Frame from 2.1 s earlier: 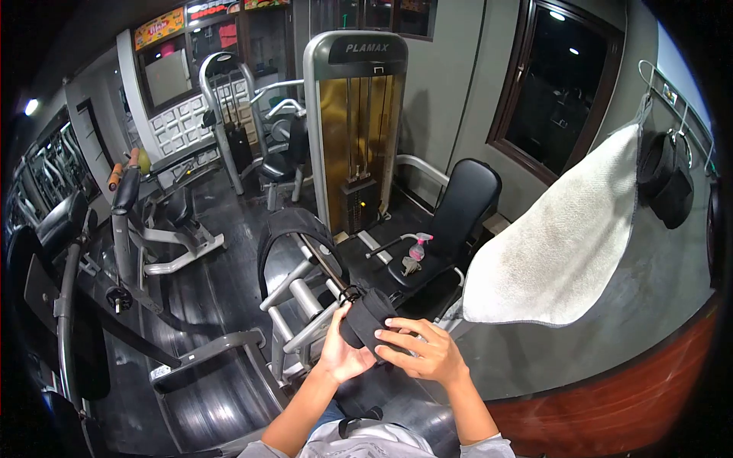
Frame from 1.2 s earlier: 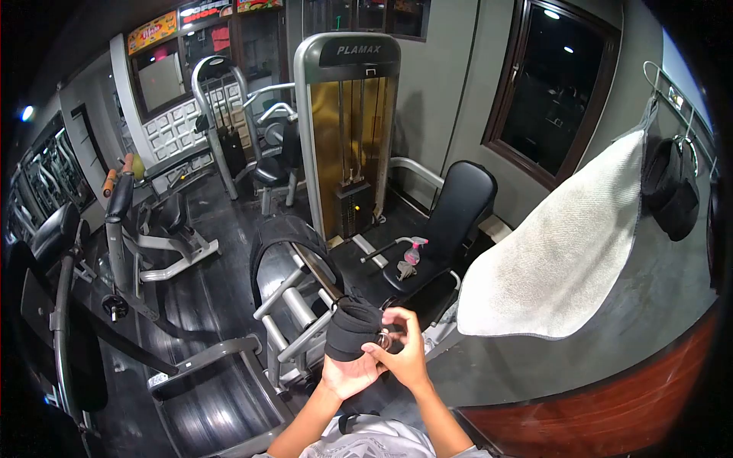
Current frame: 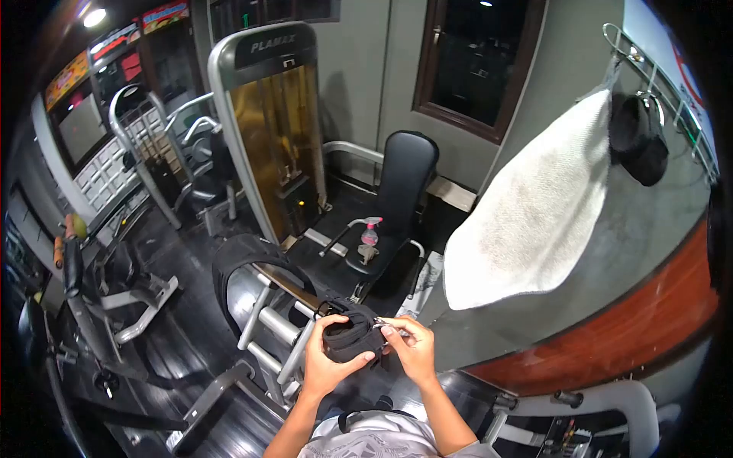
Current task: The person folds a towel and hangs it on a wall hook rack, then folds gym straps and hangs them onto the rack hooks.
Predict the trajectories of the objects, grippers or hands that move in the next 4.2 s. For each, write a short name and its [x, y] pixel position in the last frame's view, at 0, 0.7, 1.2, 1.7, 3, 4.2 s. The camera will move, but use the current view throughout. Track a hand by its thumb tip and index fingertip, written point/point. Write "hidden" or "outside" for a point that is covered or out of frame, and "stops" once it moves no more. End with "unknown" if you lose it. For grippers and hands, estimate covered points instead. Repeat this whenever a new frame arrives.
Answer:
black padded ankle cuff with D-rings: [353, 334] [399, 365] [498, 358] [626, 291] [663, 166] [679, 180]
left hand: [373, 356]/[344, 317] [407, 390]/[412, 328] [511, 346]/[516, 330] [645, 257]/[647, 248] [675, 122]/[671, 111] [578, 251]/[587, 235]
right hand: [383, 326]/[378, 317] [424, 351]/[425, 350] [513, 337]/[520, 333] [647, 257]/[654, 246] [685, 135]/[686, 125] [574, 289]/[577, 277]

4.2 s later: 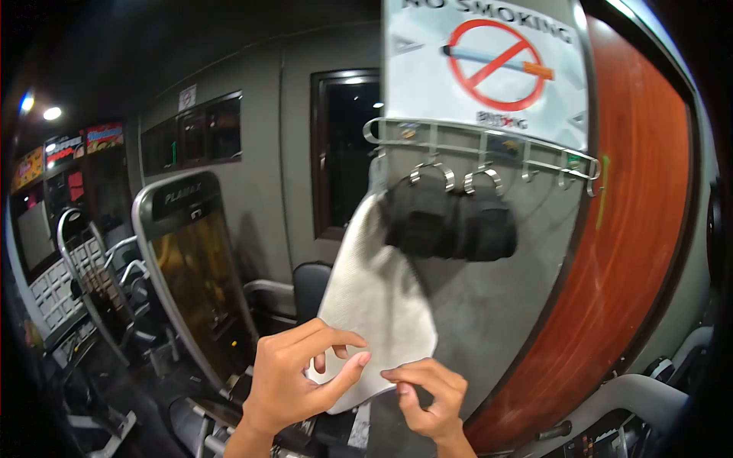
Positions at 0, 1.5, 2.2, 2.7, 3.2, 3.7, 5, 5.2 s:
black lifting strap with metal hook: hidden [256, 429] [239, 415] [248, 416] [247, 412] [236, 414] outside outside
left hand: [357, 355]/[358, 341] [255, 443]/[245, 432] [230, 430]/[222, 421] [227, 427]/[221, 417] [237, 431]/[223, 419] [235, 430]/[222, 421] outside outside/[348, 453]
right hand: [399, 379]/[387, 371] [254, 442]/[251, 431] [243, 409]/[243, 409] [252, 422]/[260, 414] [250, 417]/[260, 406] [238, 415]/[241, 404] outside/[321, 445] [377, 451]/[384, 435]

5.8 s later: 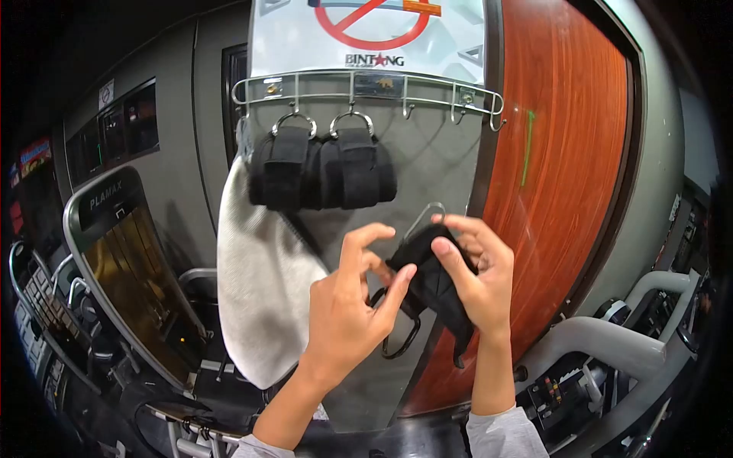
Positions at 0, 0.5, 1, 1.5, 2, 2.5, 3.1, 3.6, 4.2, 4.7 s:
black lifting strap with metal hook: [433, 273] [439, 162] [430, 153] [426, 157] [425, 171] [413, 181] stops
black lifting strap with metal hook: hidden hidden hidden hidden hidden hidden hidden [207, 430] [210, 409] [208, 408]
left hand: [404, 268]/[390, 232] [407, 185]/[392, 136] [402, 188]/[389, 141] [394, 196]/[386, 152] [398, 226]/[391, 173] [290, 340]/[295, 323] [175, 443]/[176, 437] [208, 454]/[199, 443] [199, 426]/[185, 417] [202, 425]/[188, 418]
right hand: [434, 238]/[438, 219] [428, 135]/[428, 118] [415, 136]/[419, 119] [413, 153]/[420, 126] [422, 201]/[429, 154] [315, 349]/[309, 338] [211, 437]/[205, 429] [206, 429]/[198, 422] [210, 418]/[215, 403] [211, 417]/[211, 403]

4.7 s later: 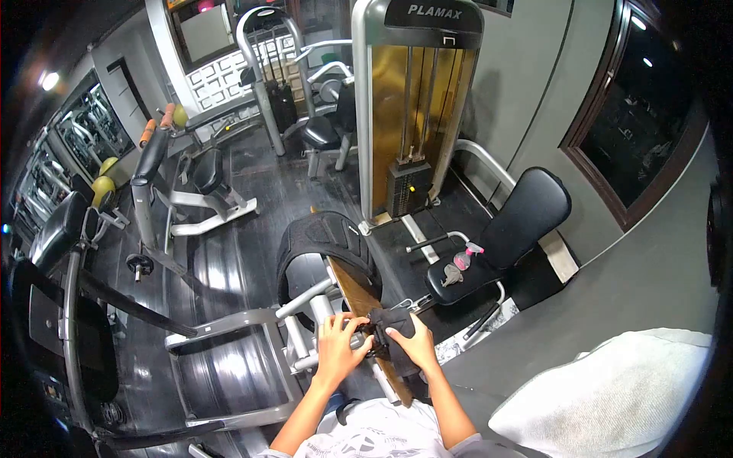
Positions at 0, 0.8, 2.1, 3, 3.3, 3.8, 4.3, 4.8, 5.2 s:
black lifting strap with metal hook: [395, 324] [384, 351] outside hidden hidden hidden hidden hidden hidden
left hand: [370, 337]/[364, 319] [357, 349]/[351, 341] outside unknown
right hand: [386, 330]/[399, 313] [377, 347]/[382, 330] outside unknown

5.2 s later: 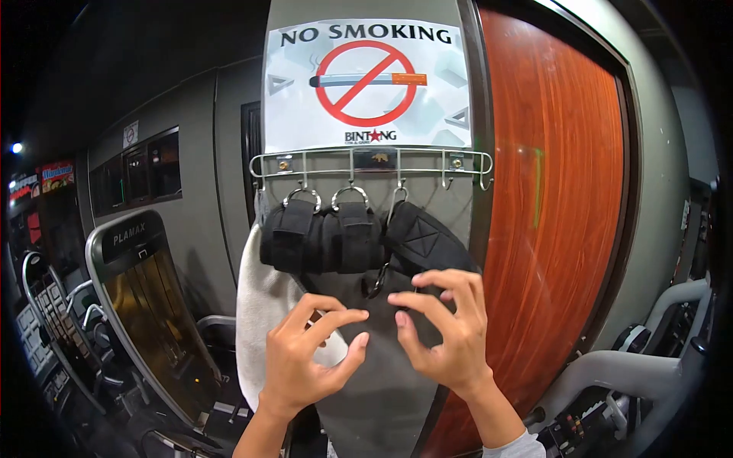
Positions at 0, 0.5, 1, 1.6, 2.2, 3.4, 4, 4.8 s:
black lifting strap with metal hook: hidden hidden hidden [208, 455] [190, 443] [193, 436] [194, 433] [179, 437]
left hand: [363, 336]/[361, 313] [228, 415]/[228, 414] outside outside/[188, 451] [178, 450]/[171, 446] [192, 449]/[172, 444] [193, 449]/[167, 438] [191, 455]/[167, 444]
right hand: [405, 313]/[400, 299] [258, 427]/[252, 415] outside/[213, 452] outside/[213, 450] [192, 445]/[193, 442] [202, 446]/[198, 426] [198, 434]/[203, 426] [170, 430]/[169, 426]

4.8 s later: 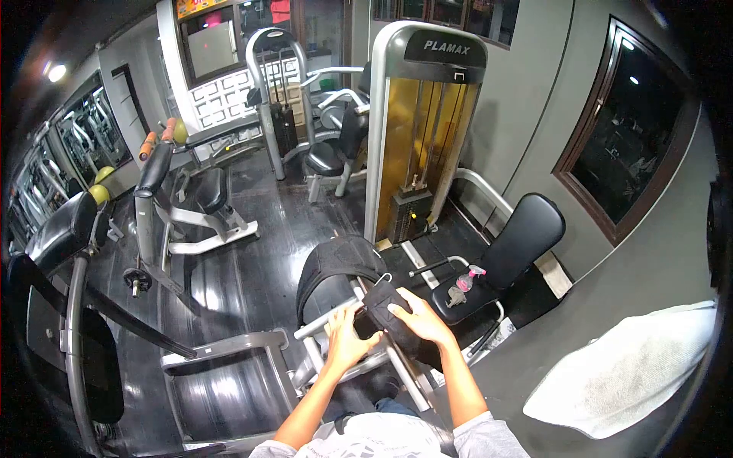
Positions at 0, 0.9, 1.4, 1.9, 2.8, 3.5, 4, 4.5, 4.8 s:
black lifting strap with metal hook: [389, 311] [392, 363] [392, 405] [411, 398] outside hidden hidden hidden hidden
left hand: [381, 334]/[361, 304] [377, 385]/[365, 351] [378, 405]/[376, 395] [380, 379]/[385, 374] outside unknown
right hand: [390, 304]/[389, 293] [396, 368]/[400, 346] [391, 420]/[402, 397] [434, 429]/[435, 430] outside unknown

